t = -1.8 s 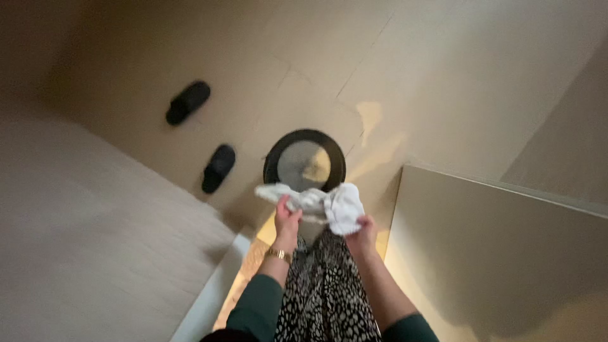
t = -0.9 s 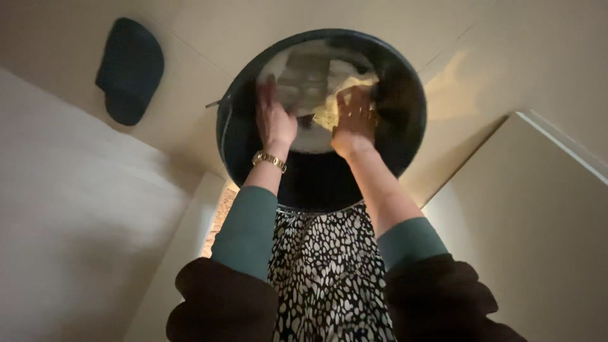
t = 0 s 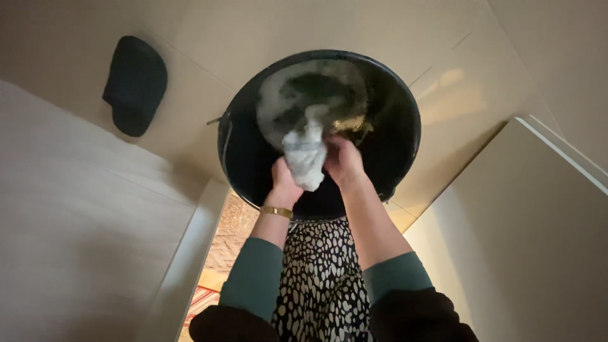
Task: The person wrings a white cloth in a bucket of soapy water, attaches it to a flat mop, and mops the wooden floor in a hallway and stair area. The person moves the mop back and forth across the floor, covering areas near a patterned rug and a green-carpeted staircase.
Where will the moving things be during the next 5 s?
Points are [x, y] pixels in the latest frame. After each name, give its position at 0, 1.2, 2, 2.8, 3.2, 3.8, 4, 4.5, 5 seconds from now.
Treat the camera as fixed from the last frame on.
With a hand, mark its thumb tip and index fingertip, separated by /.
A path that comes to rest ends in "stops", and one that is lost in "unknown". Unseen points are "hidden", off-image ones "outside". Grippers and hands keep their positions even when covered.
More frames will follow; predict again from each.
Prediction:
white mop cloth: [305, 155] [318, 127] [316, 129] [324, 137] [319, 120] [316, 150] [314, 131] [324, 131] [314, 139]
left hand: [287, 135]/[286, 138] [344, 138]/[336, 147] [317, 138]/[312, 125] [312, 119]/[314, 134] [312, 135]/[310, 117] [312, 115]/[302, 132] [328, 131]/[323, 148] [317, 129]/[293, 118] [304, 137]/[312, 139]
right hand: [328, 134]/[326, 134] [329, 133]/[342, 133] [337, 112]/[348, 100] [326, 129]/[316, 129] [333, 111]/[325, 87] [325, 133]/[319, 136] [325, 127]/[328, 129] [336, 123]/[339, 118] [307, 135]/[334, 133]

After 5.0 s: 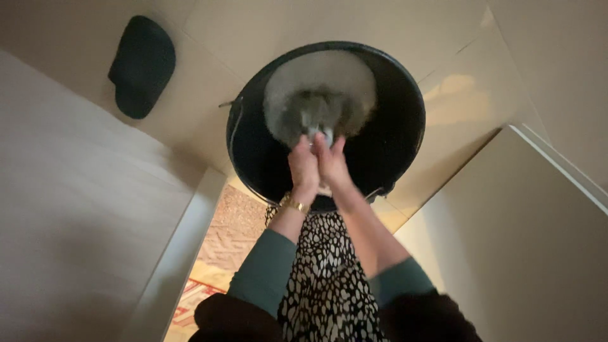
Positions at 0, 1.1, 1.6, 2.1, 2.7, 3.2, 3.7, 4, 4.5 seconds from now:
white mop cloth: [318, 139] [324, 139] [315, 138] [326, 114] [319, 138] [331, 154] [315, 134] [329, 184] [309, 207]
left hand: [309, 136]/[316, 139] [345, 153]/[334, 161] [333, 142]/[328, 160] [319, 119]/[306, 105] [322, 136]/[313, 127] [317, 132]/[308, 139] [307, 142]/[307, 129] [319, 214]/[325, 180] [292, 187]/[325, 167]
right hand: [312, 133]/[338, 135] [324, 137]/[323, 142] [332, 144]/[328, 148] [331, 106]/[342, 106] [328, 139]/[320, 157] [338, 134]/[351, 133] [322, 137]/[322, 134] [328, 157]/[322, 163] [314, 189]/[299, 197]

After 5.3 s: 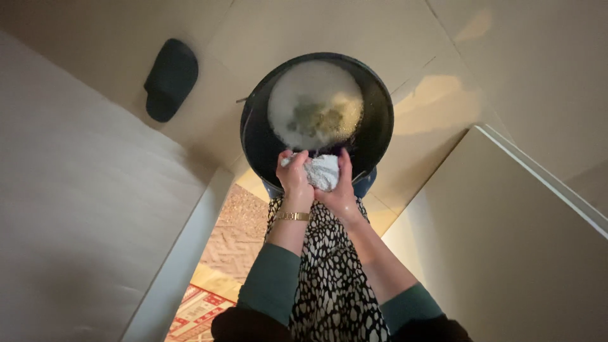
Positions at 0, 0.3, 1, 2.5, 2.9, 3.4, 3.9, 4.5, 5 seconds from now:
white mop cloth: [320, 172] [324, 198] [327, 192] [324, 223] [261, 270] outside outside outside outside
left hand: [307, 153]/[296, 154] [321, 166]/[322, 170] [343, 196]/[341, 197] [296, 229]/[305, 200] [250, 306]/[248, 268] outside outside outside outside
right hand: [304, 191]/[337, 151] [302, 203]/[332, 169] [298, 206]/[304, 205] [313, 287]/[301, 290] [291, 312]/[258, 317] outside outside outside outside

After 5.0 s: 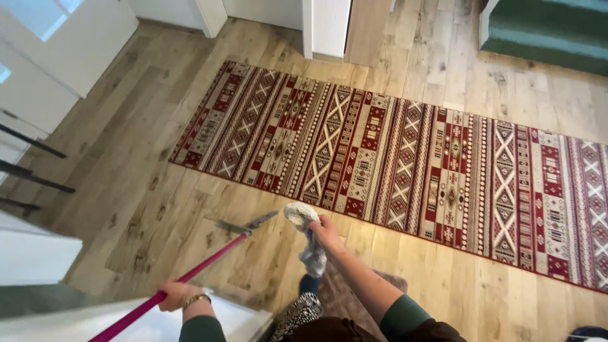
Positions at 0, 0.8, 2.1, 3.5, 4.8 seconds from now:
white mop cloth: [307, 233] [383, 130] outside [418, 58] [418, 58]
flat mop with magenta handle: [185, 278] [457, 29] outside outside outside
left hand: [156, 280]/[163, 284] [438, 81]/[427, 90] outside outside/[463, 18] [474, 8]/[471, 12]
right hand: [310, 224]/[311, 221] [387, 120]/[392, 112] outside outside outside

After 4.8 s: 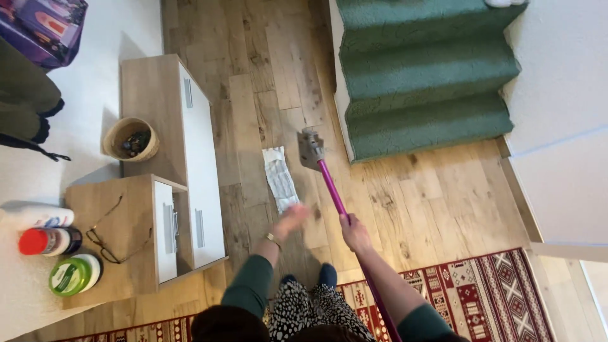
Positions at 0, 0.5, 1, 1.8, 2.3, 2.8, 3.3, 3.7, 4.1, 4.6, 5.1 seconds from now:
white mop cloth: [280, 180] [280, 180] [280, 180] [280, 180] [280, 180] [280, 180] [280, 180] [280, 180] [275, 178] [254, 139] [230, 76]
flat mop with magenta handle: [344, 217] [292, 194] [281, 192] [293, 208] [290, 196] [293, 204] [290, 206] [287, 197] [289, 199] [276, 166] [261, 137]
left hand: [308, 211]/[308, 211] [240, 155]/[248, 152] [253, 162]/[257, 160] [271, 185]/[270, 186] [275, 174]/[273, 174] [281, 191]/[274, 194] [278, 195]/[272, 197] [279, 192]/[272, 194] [292, 194]/[292, 196] [270, 143]/[259, 146] [275, 145]/[274, 149]
right hand: [342, 214]/[344, 221] [291, 196]/[295, 204] [282, 188]/[279, 200] [294, 204]/[293, 215] [291, 197]/[290, 207] [291, 196]/[290, 205] [288, 195]/[286, 204] [284, 189]/[285, 199] [285, 192]/[285, 202] [278, 168]/[278, 173] [266, 152]/[271, 148]

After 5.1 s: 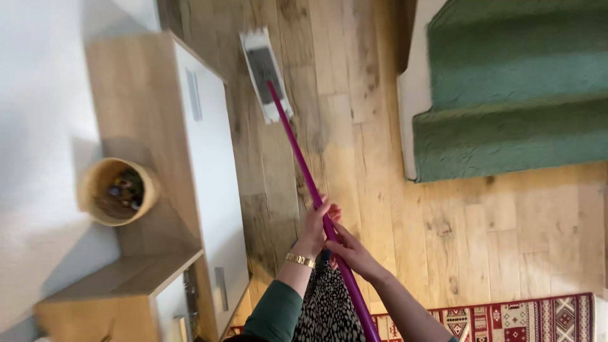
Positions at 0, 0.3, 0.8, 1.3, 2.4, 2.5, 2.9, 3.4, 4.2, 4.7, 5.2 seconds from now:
white mop cloth: [265, 76] [259, 102] [251, 124] [234, 58] outside outside outside outside outside outside outside
flat mop with magenta handle: [313, 193] [307, 190] [317, 195] [309, 121] outside outside outside outside outside outside outside
left hand: [331, 200]/[327, 196] [329, 185]/[314, 177] [352, 179]/[348, 187] [346, 121]/[351, 126] outside outside outside outside outside outside outside
right hand: [327, 242]/[330, 220] [359, 273]/[325, 251] outside [363, 209]/[375, 227] outside outside outside outside outside outside outside

